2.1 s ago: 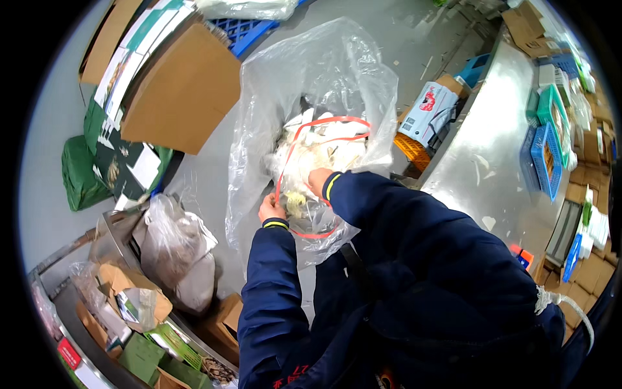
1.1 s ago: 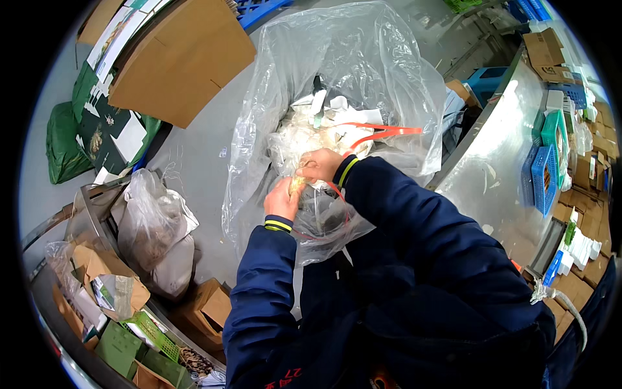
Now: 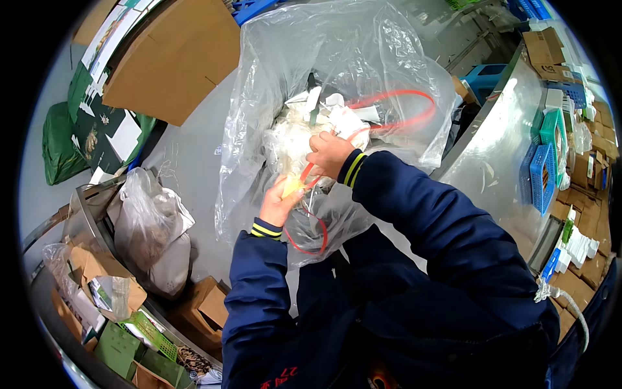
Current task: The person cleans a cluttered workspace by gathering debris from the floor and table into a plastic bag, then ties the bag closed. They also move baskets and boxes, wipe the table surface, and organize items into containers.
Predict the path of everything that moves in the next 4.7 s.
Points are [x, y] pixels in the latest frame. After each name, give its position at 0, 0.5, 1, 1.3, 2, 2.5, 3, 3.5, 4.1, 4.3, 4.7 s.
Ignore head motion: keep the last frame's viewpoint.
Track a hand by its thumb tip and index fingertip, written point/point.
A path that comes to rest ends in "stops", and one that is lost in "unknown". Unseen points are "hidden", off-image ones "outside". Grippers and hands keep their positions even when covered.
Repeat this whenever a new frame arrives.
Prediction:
red plastic strap with crumpled tape: [303, 177] [279, 189] [295, 192] [300, 194] [298, 185] [294, 191] [276, 186] [324, 158] [314, 152] [320, 148] [344, 148]
left hand: [299, 192]/[301, 186] [306, 196]/[303, 176] [286, 176]/[292, 167] [300, 174]/[300, 168] [312, 176]/[304, 177] [295, 174]/[312, 189] [262, 140]/[263, 150] [334, 138]/[324, 130] [326, 181]/[326, 169] [320, 153]/[316, 150] [313, 117]/[315, 107]
right hand: [314, 170]/[308, 160] [288, 179]/[290, 172] [309, 196]/[297, 181] [323, 186]/[313, 172] [314, 161]/[314, 164] [308, 185]/[307, 178] [331, 189]/[328, 192] [357, 221]/[352, 216] [388, 221]/[383, 216] [401, 229]/[397, 224] [425, 263]/[422, 257]

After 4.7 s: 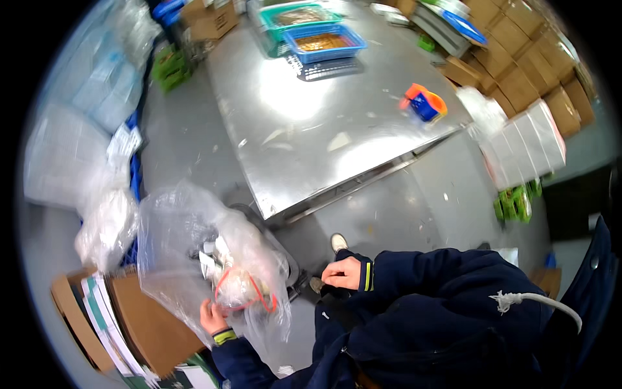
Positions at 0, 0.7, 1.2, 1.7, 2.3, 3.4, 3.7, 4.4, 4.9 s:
left hand: [216, 305]/[211, 299] [422, 205]/[426, 196] [464, 172]/[467, 166] [503, 130]/[505, 127] [496, 96]/[497, 92] [415, 17]/[414, 17] [396, 7]/[394, 7] outside [377, 11]/[373, 12]
right hand: [329, 281]/[326, 280] [463, 253]/[462, 249] [491, 195]/[489, 198] [498, 206]/[499, 208] [473, 87]/[471, 87] [436, 39]/[435, 40] [422, 32]/[421, 33] outside [353, 7]/[347, 6]

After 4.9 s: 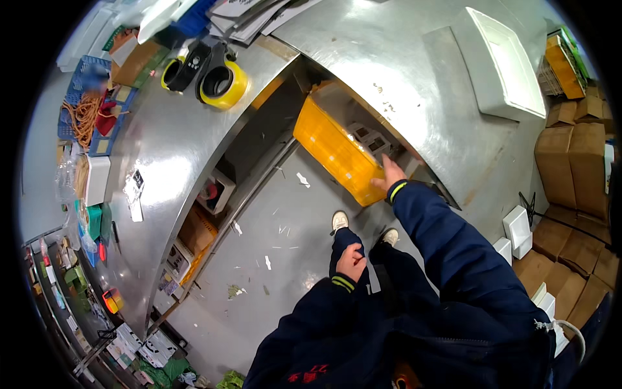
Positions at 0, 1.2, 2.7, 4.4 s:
foam box wrapped in yellow tape: [348, 144] [335, 199] stops
printed leaflet with photos: hidden [375, 165] [318, 250] [190, 321]
printed leaflet with photos: [371, 139] [371, 139] [341, 152] [182, 319]
left hand: [363, 258]/[358, 246] [301, 246]/[291, 245] [295, 296]/[292, 292] [215, 342]/[206, 333]
right hand: [375, 182]/[385, 160] [392, 151]/[404, 139] [332, 169]/[334, 154] [275, 237]/[276, 233]

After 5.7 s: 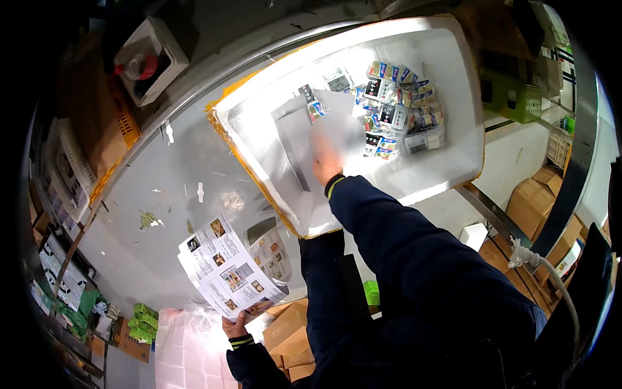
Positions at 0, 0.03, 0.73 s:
grey printed card: [311, 141] [313, 140] [364, 135]
left hand: [242, 313]/[230, 305] [242, 314]/[231, 305] [254, 312]/[243, 307]
right hand: [317, 155]/[320, 131] [322, 149]/[327, 126] [378, 142]/[381, 135]

